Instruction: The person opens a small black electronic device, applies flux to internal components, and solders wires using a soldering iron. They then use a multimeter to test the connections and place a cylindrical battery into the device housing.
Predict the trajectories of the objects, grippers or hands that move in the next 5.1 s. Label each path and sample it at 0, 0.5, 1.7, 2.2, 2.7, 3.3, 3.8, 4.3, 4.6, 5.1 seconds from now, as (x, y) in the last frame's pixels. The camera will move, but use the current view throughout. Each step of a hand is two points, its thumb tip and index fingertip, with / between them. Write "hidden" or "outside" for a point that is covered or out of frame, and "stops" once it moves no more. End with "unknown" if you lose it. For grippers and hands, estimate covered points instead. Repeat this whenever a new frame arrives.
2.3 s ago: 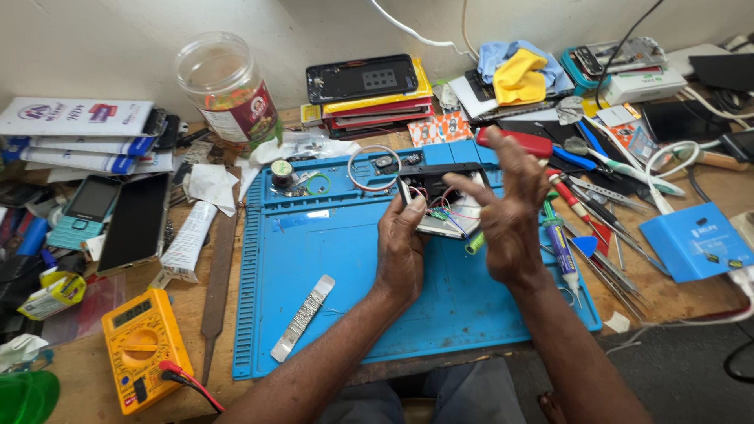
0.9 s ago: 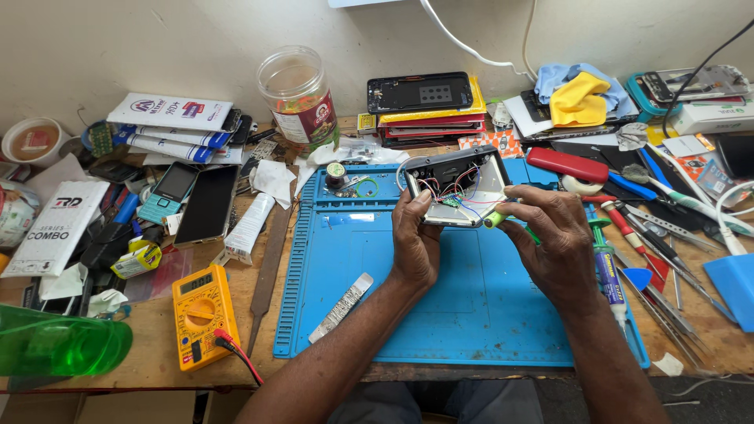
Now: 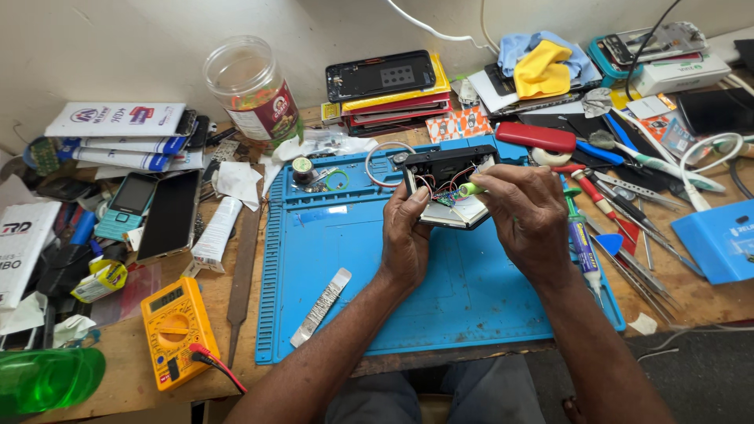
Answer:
black and white device housing: (450, 186) (463, 198) (463, 200) (457, 204) (461, 201) (464, 202) (463, 202) (460, 202) (455, 199) (457, 195)
left hand: (421, 192)/(434, 177) (438, 200)/(454, 183) (444, 199)/(462, 188) (441, 198)/(460, 195) (443, 197)/(461, 186) (450, 199)/(466, 187) (449, 199)/(466, 189) (444, 196)/(463, 190) (434, 193)/(450, 190) (429, 189)/(444, 189)
right hand: (474, 195)/(475, 178) (471, 197)/(472, 180) (466, 205)/(463, 190) (464, 211)/(459, 195) (464, 209)/(469, 196) (464, 206)/(470, 191) (466, 207)/(465, 190) (465, 208)/(466, 192) (465, 203)/(474, 190) (463, 204)/(470, 187)

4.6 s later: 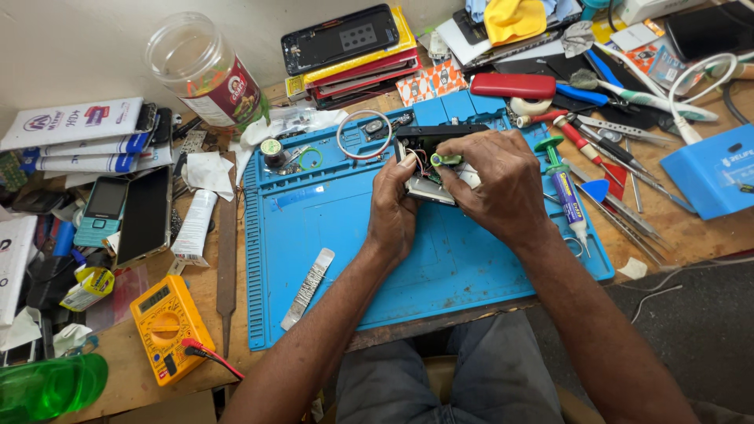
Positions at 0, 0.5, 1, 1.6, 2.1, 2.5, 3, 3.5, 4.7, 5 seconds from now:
black and white device housing: (431, 165) (433, 160) (433, 163) (437, 169) (437, 169) (435, 165) (431, 161) (429, 159) (416, 151) (420, 152)
green cylindrical battery: (445, 159) (449, 164) (446, 171) (446, 163) (445, 163) (445, 162) (434, 158) (431, 158) (413, 146) (417, 154)
left hand: (407, 160)/(425, 155) (402, 157)/(419, 155) (403, 157)/(419, 157) (411, 160)/(432, 158) (411, 161)/(431, 158) (402, 157)/(423, 155) (387, 155)/(414, 147) (384, 157)/(407, 151) (343, 147)/(384, 124) (367, 147)/(389, 127)
right hand: (441, 168)/(448, 153) (439, 169)/(444, 150) (445, 181)/(441, 160) (442, 170)/(441, 159) (441, 169)/(441, 159) (448, 164)/(444, 146) (471, 163)/(446, 147) (476, 161)/(451, 143) (448, 190)/(493, 84) (433, 206)/(449, 141)

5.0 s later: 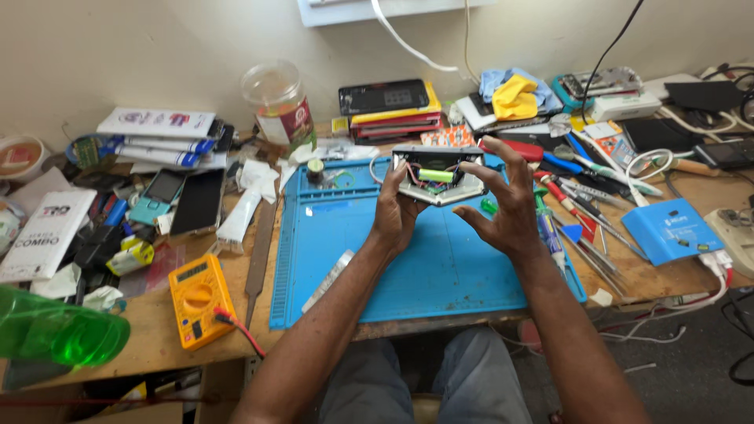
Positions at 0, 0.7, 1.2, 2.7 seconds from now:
black and white device housing: (438, 174) (433, 176) (434, 174) (747, 247)
green cylindrical battery: (436, 175) (430, 175) (430, 174) (730, 248)
left hand: (401, 164)/(417, 155) (402, 170)/(411, 157) (395, 165)/(411, 154) (366, 162)/(400, 138)
right hand: (447, 209)/(464, 162) (438, 218)/(452, 172) (436, 214)/(464, 159) (750, 315)/outside

